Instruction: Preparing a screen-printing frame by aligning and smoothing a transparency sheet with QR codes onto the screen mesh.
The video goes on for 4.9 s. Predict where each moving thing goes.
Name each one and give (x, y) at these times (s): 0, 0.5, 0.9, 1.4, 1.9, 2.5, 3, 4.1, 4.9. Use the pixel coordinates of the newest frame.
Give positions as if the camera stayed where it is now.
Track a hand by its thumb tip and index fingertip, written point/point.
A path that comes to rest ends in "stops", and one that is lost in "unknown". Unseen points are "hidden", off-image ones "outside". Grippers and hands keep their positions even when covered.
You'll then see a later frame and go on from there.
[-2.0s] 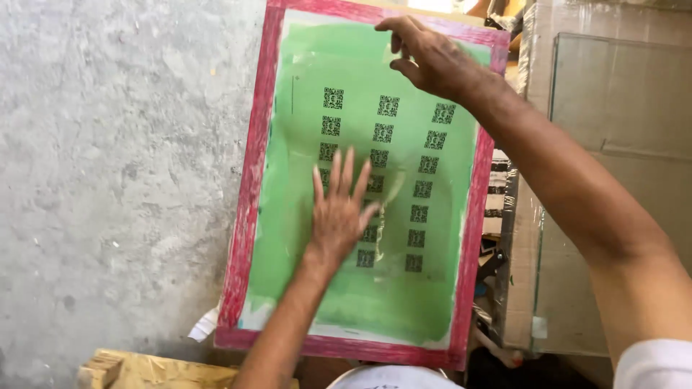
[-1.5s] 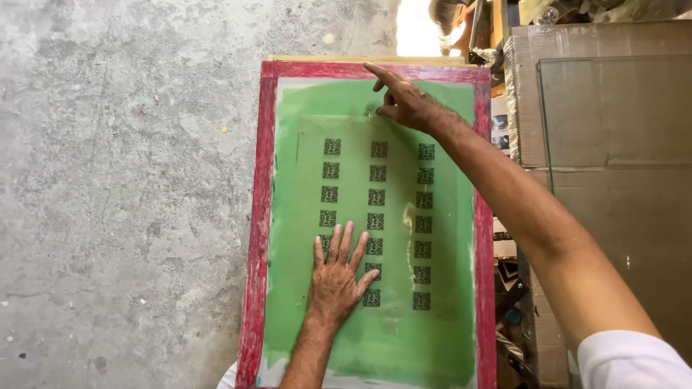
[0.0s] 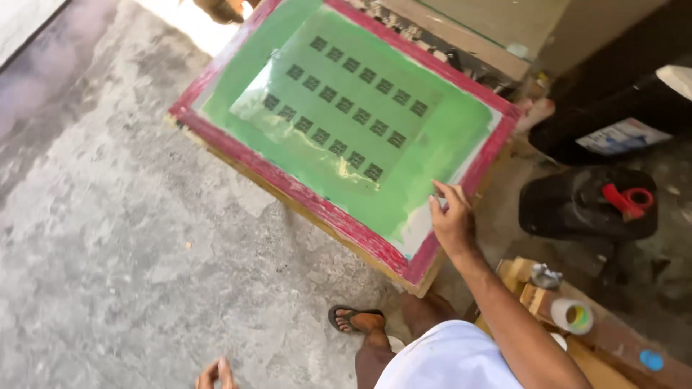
left hand: (221, 349)/(216, 351) (208, 177)/(204, 170) (223, 121)/(211, 100) (232, 136)/(213, 103) (230, 138)/(213, 105) (240, 136)/(223, 104) (240, 137)/(223, 106) (240, 136)/(223, 105) (262, 121)/(276, 100)
right hand: (433, 198)/(436, 182) (430, 207)/(438, 195) (387, 209)/(401, 197) (355, 226)/(389, 222) (354, 228)/(386, 223) (360, 236)/(392, 234) (359, 234)/(392, 233) (358, 228)/(392, 231) (357, 230)/(388, 226)

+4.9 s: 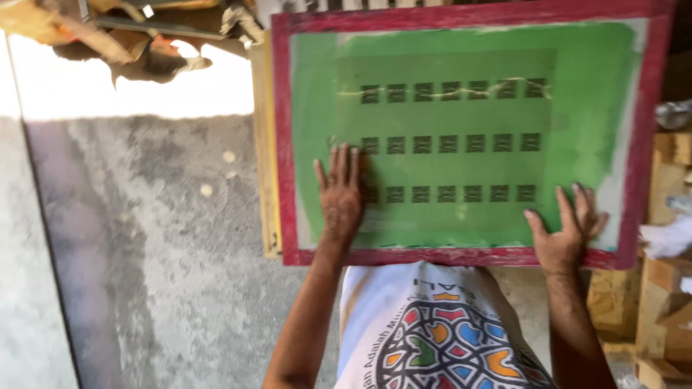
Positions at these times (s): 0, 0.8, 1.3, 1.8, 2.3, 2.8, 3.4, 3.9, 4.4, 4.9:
right hand: (525, 214)/(557, 192) (518, 217)/(552, 195) (522, 222)/(555, 200) (520, 220)/(552, 199) (521, 215)/(551, 195) (524, 212)/(552, 190) (523, 213)/(552, 190) (521, 219)/(548, 198) (423, 190)/(448, 155) (457, 152)/(495, 113)

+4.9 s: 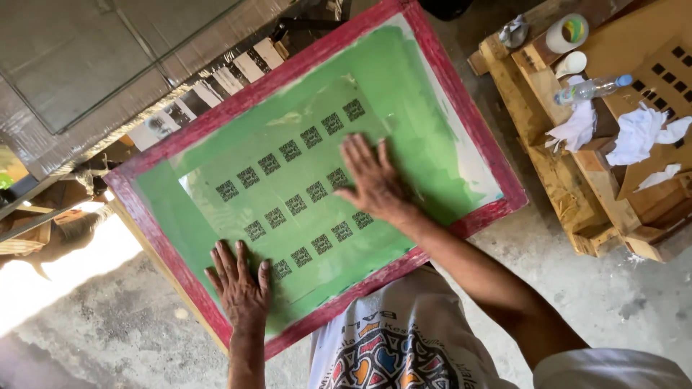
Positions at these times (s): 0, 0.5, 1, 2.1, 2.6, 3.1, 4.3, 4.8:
clear glass pane: (97, 49) (97, 49) (97, 49) (97, 49) (97, 49) (97, 49) (195, 16) (199, 21)
left hand: (264, 264)/(237, 240) (266, 261)/(229, 242) (260, 257)/(216, 245) (359, 156)/(317, 152) (417, 125)/(380, 129) unknown
right hand: (335, 192)/(345, 144) (380, 153)/(398, 108) (385, 141)/(409, 99) (530, 195)/(525, 181) unknown

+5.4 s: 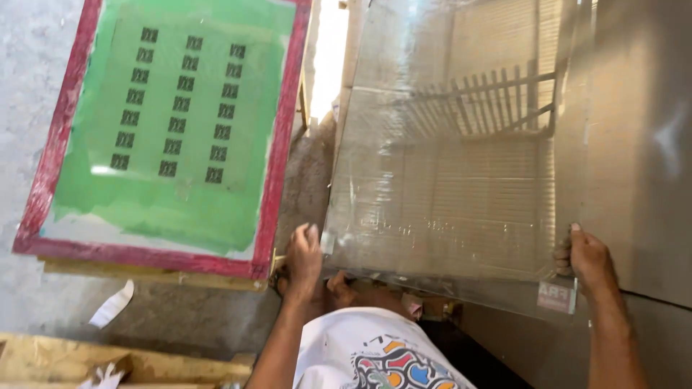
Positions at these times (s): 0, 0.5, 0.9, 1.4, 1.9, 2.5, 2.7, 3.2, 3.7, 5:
clear glass pane: (454, 135) (458, 181) (453, 191) (338, 232) (223, 198) (149, 97) (172, 84) (173, 46) (161, 61) (184, 80)
left hand: (314, 226)/(307, 225) (333, 184)/(332, 197) (337, 192)/(333, 207) (293, 228)/(296, 248) (144, 220)/(158, 238) (95, 172)/(112, 191) (112, 154)/(123, 174) (107, 130)/(106, 147) (112, 132)/(111, 145) (114, 133)/(115, 146)
right hand: (574, 227)/(562, 245) (565, 262)/(550, 265) (571, 256)/(557, 264) unknown

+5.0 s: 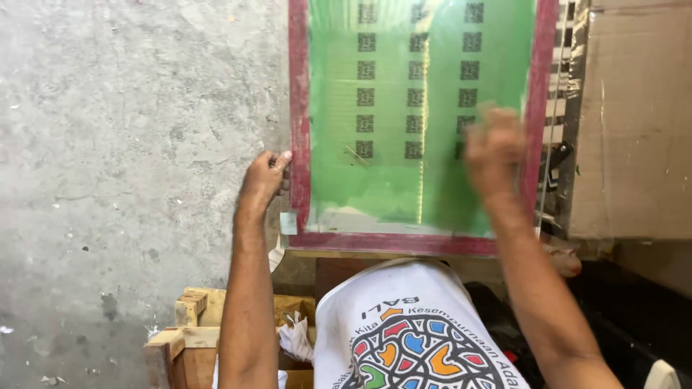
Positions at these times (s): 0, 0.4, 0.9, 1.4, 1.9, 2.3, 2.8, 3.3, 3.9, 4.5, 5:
clear glass pane: (419, 92) (427, 94) (391, 84) (454, 72) (476, 58) (463, 58) (423, 59) (405, 75) (440, 53) (451, 49) (434, 51)
left hand: (289, 154)/(285, 166) (297, 147)/(301, 153) (282, 119)/(292, 129) (321, 123)/(323, 122) outside outside outside outside outside (585, 86)/(576, 93) (573, 85)/(545, 97)
right hand: (472, 128)/(480, 110) (356, 162)/(362, 161) (477, 294)/(474, 289) (463, 244)/(452, 259) (468, 242)/(466, 241) (433, 239)/(424, 272) (383, 247)/(385, 249) (367, 256)/(368, 251) (389, 262)/(387, 279) (307, 91)/(307, 79) (294, 97)/(298, 102)

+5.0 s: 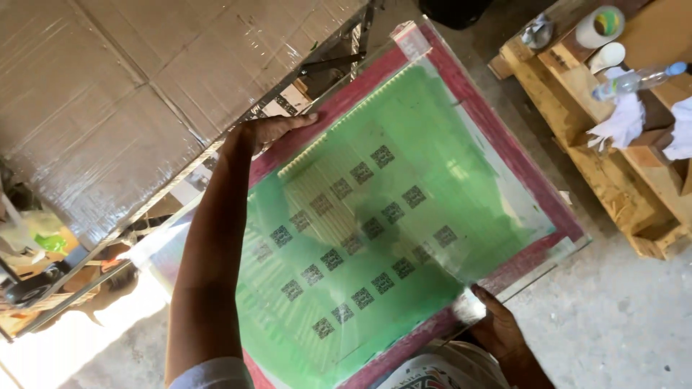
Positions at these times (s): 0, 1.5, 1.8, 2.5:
clear glass pane: (362, 232) (385, 235) (383, 232) (365, 238)
left hand: (315, 120)/(309, 125) (190, 336)/(212, 318) (186, 335)/(221, 320) (200, 339)/(221, 345)

